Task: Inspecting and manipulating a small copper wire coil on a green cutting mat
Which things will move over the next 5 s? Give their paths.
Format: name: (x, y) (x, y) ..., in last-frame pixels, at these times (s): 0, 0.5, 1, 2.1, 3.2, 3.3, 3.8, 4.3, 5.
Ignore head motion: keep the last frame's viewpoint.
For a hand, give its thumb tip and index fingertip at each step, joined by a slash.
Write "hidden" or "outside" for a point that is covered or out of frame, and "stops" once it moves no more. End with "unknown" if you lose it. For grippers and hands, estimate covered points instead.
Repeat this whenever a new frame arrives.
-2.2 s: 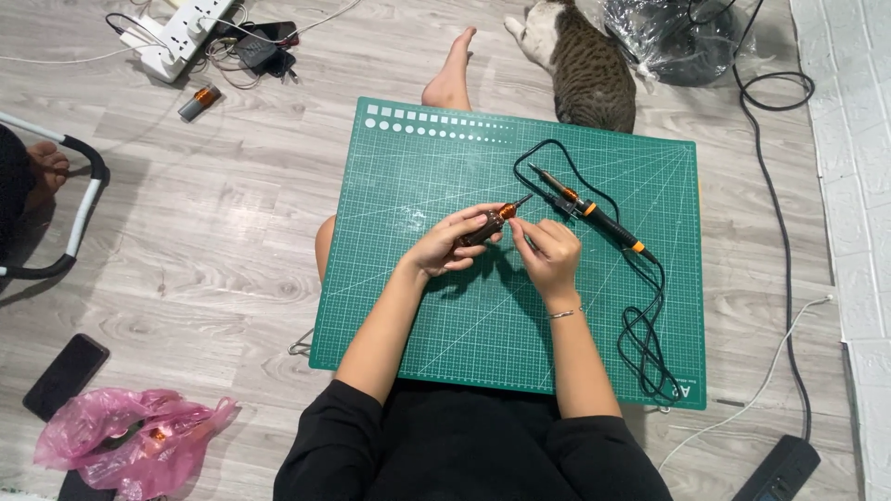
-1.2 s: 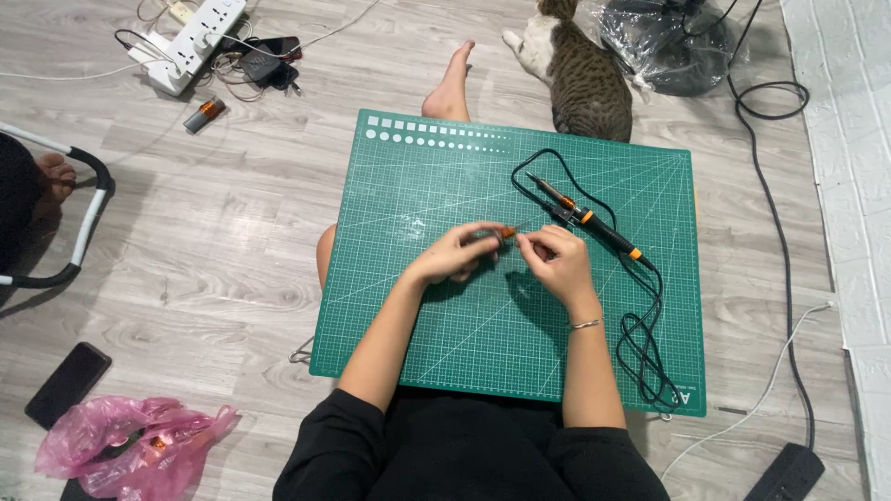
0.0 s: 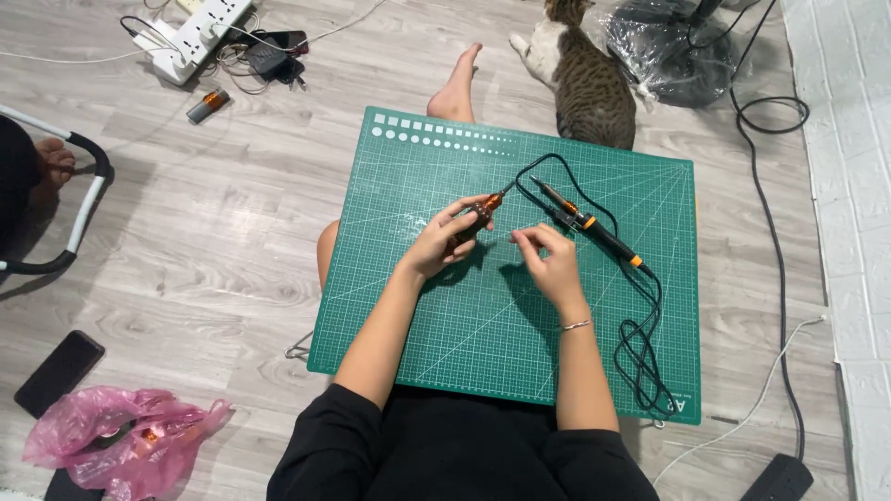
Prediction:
dark screwdriver with copper-orange collar: (477, 217) (495, 271) (494, 227) (513, 280) (508, 289) (512, 287) (509, 285) (508, 279) (497, 225)
short thin wire: (507, 239) (520, 247) (523, 235) (526, 263) (522, 282) (523, 279) (524, 275) (522, 272) (515, 241)
left hand: (473, 215)/(486, 198) (497, 274)/(506, 254) (490, 220)/(502, 209) (517, 292)/(525, 260) (502, 303)/(512, 286) (505, 299)/(515, 282) (505, 295)/(516, 279) (507, 291)/(514, 276) (495, 235)/(504, 214)
right hand: (513, 235)/(512, 244) (522, 241)/(522, 249) (531, 233)/(526, 239) (526, 252)/(525, 264) (526, 279)/(528, 289) (528, 276)/(530, 287) (528, 278)/(531, 283) (529, 276)/(531, 277) (521, 238)/(521, 242)

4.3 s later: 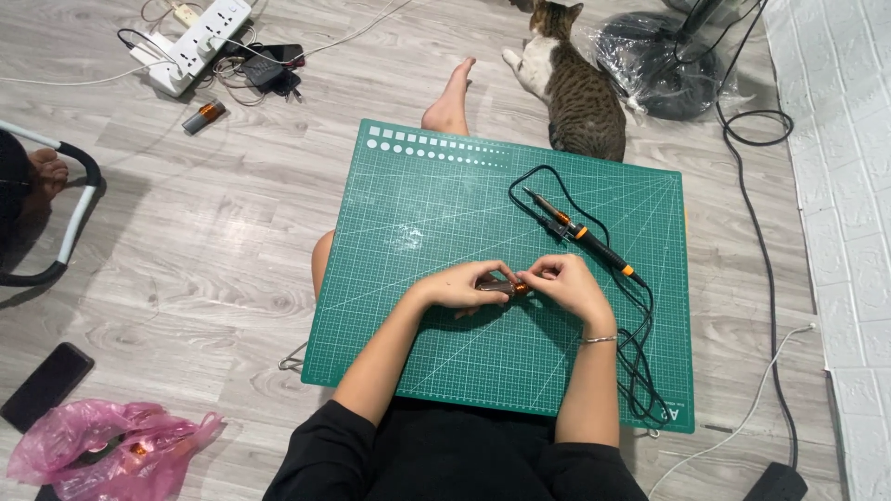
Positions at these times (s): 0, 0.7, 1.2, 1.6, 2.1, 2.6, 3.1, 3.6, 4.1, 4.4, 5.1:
dark screwdriver with copper-orange collar: (504, 287) (493, 233) (497, 302) (487, 236) (489, 249) (484, 235) (498, 316) (484, 231) (498, 311) (501, 286) (506, 310)
short thin wire: (518, 280) (511, 249) (505, 288) (510, 258) (526, 258) (522, 254) (511, 266) (513, 261) (529, 284) (517, 288) (528, 296)
left hand: (503, 298)/(510, 283) (492, 243)/(500, 223) (498, 308)/(506, 296) (484, 235)/(494, 219) (479, 246)/(500, 232) (475, 229)/(493, 216) (494, 319)/(506, 306) (483, 234)/(491, 216) (495, 317)/(515, 294) (506, 296)/(513, 282) (508, 321)/(526, 297)
right hand: (524, 283)/(526, 284) (517, 246)/(516, 250) (508, 285)/(510, 295) (515, 259)/(512, 272) (531, 250)/(545, 271) (544, 240)/(546, 257) (512, 259)/(517, 277) (522, 269)/(526, 283) (536, 284)/(546, 296) (529, 294)/(527, 293) (537, 297)/(552, 307)

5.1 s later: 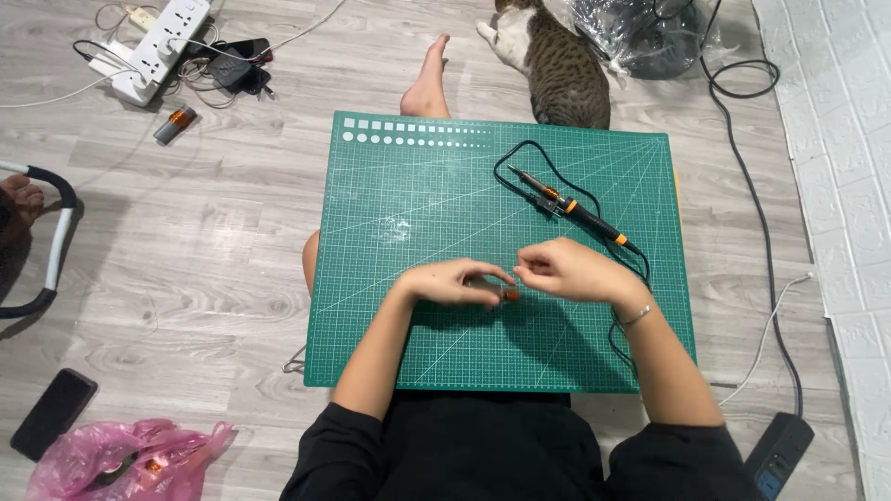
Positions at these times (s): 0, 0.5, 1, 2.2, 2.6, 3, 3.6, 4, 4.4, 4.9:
dark screwdriver with copper-orange collar: (494, 292) (488, 278) (475, 229) (469, 226) (453, 225) (487, 288) (473, 229) (483, 269) (486, 264) (488, 261)
short thin wire: (514, 276) (510, 258) (515, 262) (487, 238) (490, 236) (510, 251) (502, 233) (498, 254) stops
left hand: (496, 302)/(513, 277) (478, 277)/(504, 255) (480, 239)/(488, 217) (473, 233)/(480, 208) (445, 222)/(459, 204) (480, 291)/(495, 270) (468, 234)/(482, 210) (475, 273)/(497, 255) (485, 277)/(495, 249) (490, 276)/(499, 251)
right hand: (523, 276)/(539, 285) (508, 252)/(521, 266) (509, 257)/(518, 272) (495, 243)/(500, 256) (496, 236)/(500, 250) (504, 241)/(512, 253) (506, 235)/(508, 247) (498, 248)/(506, 260) (506, 251)/(512, 259) (506, 246)/(519, 254)

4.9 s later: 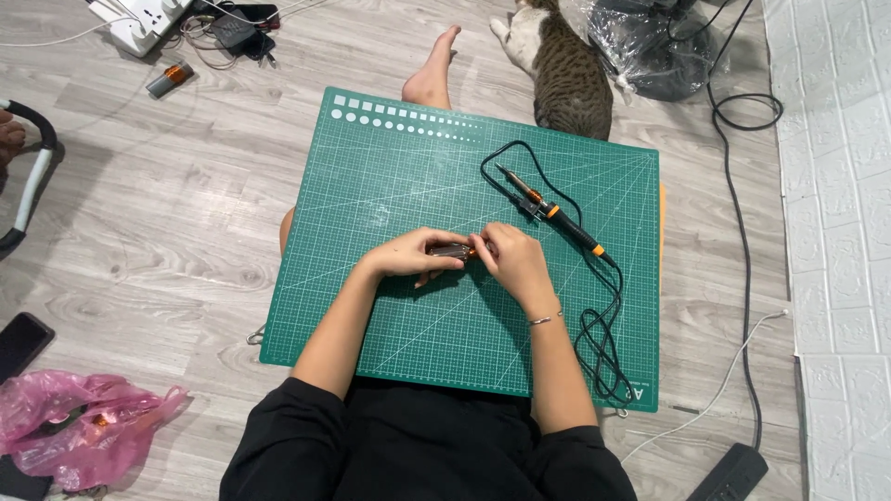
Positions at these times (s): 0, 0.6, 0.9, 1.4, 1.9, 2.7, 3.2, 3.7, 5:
dark screwdriver with copper-orange collar: (457, 252) (455, 228) (449, 227) (461, 284) (451, 217) (462, 231) (467, 262) (462, 243) (470, 230)
short thin wire: (471, 241) (475, 228) (480, 246) (477, 262) (468, 229) (482, 230) (488, 254) (478, 238) (484, 228)
left hand: (456, 267)/(470, 243) (459, 238)/(468, 216) (442, 228)/(462, 207) (455, 290)/(470, 258) (456, 229)/(461, 206) (466, 244)/(473, 219) (463, 270)/(479, 236) (469, 258)/(474, 232) (464, 226)/(476, 209)
right hand: (476, 238)/(488, 248) (479, 227)/(485, 239) (482, 237)/(479, 245) (484, 255)/(481, 260) (473, 233)/(470, 232) (486, 232)/(484, 234) (488, 245)/(486, 258) (483, 242)/(489, 244) (491, 224)/(491, 225)

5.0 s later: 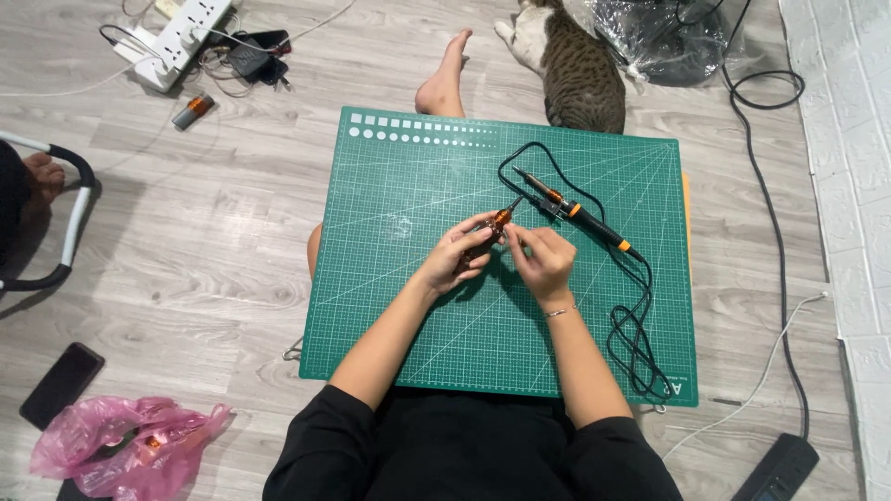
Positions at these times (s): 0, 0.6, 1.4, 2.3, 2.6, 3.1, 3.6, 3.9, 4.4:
dark screwdriver with copper-orange collar: (490, 232) (502, 283) (489, 233) (499, 294) (491, 272) (465, 209) (469, 221) (493, 268) (487, 268)
short thin wire: (504, 230) (519, 271) (502, 238) (507, 261) (511, 242) (496, 236) (518, 233) (538, 228) (510, 258)
left hand: (484, 229)/(495, 211) (500, 289)/(509, 262) (489, 239)/(498, 215) (493, 300)/(506, 287) (498, 278)/(505, 265) (462, 211)/(466, 193) (461, 221)/(475, 202) (485, 274)/(504, 257) (490, 277)/(495, 262)
right hand: (511, 226)/(511, 226) (523, 262)/(525, 270) (504, 238)/(505, 240) (507, 255)/(521, 267) (509, 240)/(518, 258) (502, 238)/(508, 256) (523, 231)/(532, 249) (537, 219)/(542, 239) (511, 254)/(520, 275)

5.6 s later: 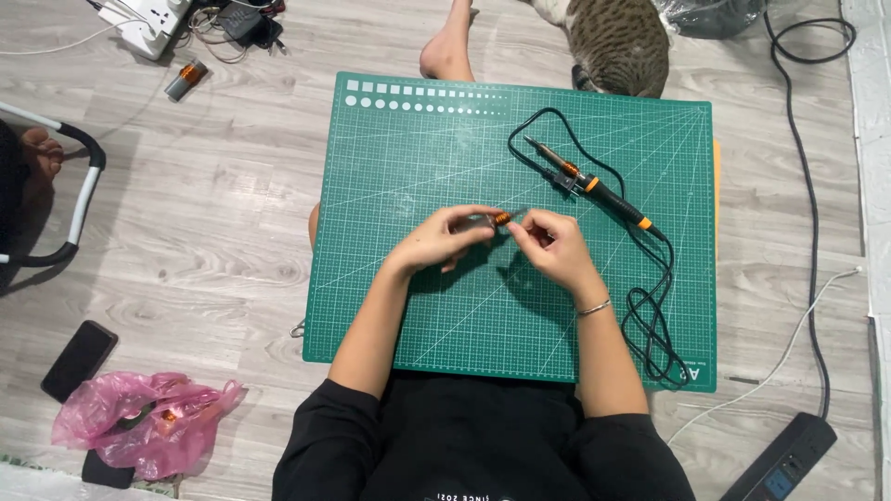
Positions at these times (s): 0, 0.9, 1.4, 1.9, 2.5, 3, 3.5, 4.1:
dark screwdriver with copper-orange collar: (484, 224) (493, 283) (476, 190) (478, 213) (484, 244) (481, 207) (483, 249) (484, 223)
short thin wire: (507, 227) (505, 258) (500, 202) (500, 213) (499, 220) (495, 212) (498, 243) (497, 218)
left hand: (486, 234)/(496, 214) (488, 297)/(503, 280) (487, 208)/(488, 172) (475, 218)/(492, 193) (482, 253)/(501, 239) (484, 214)/(492, 187) (482, 264)/(496, 240) (492, 235)/(504, 213)
right hand: (510, 228)/(522, 245) (509, 253)/(525, 266) (508, 204)/(521, 222) (503, 212)/(506, 223) (502, 220)/(514, 233) (503, 212)/(507, 220) (504, 245)/(503, 249) (503, 218)/(507, 219)

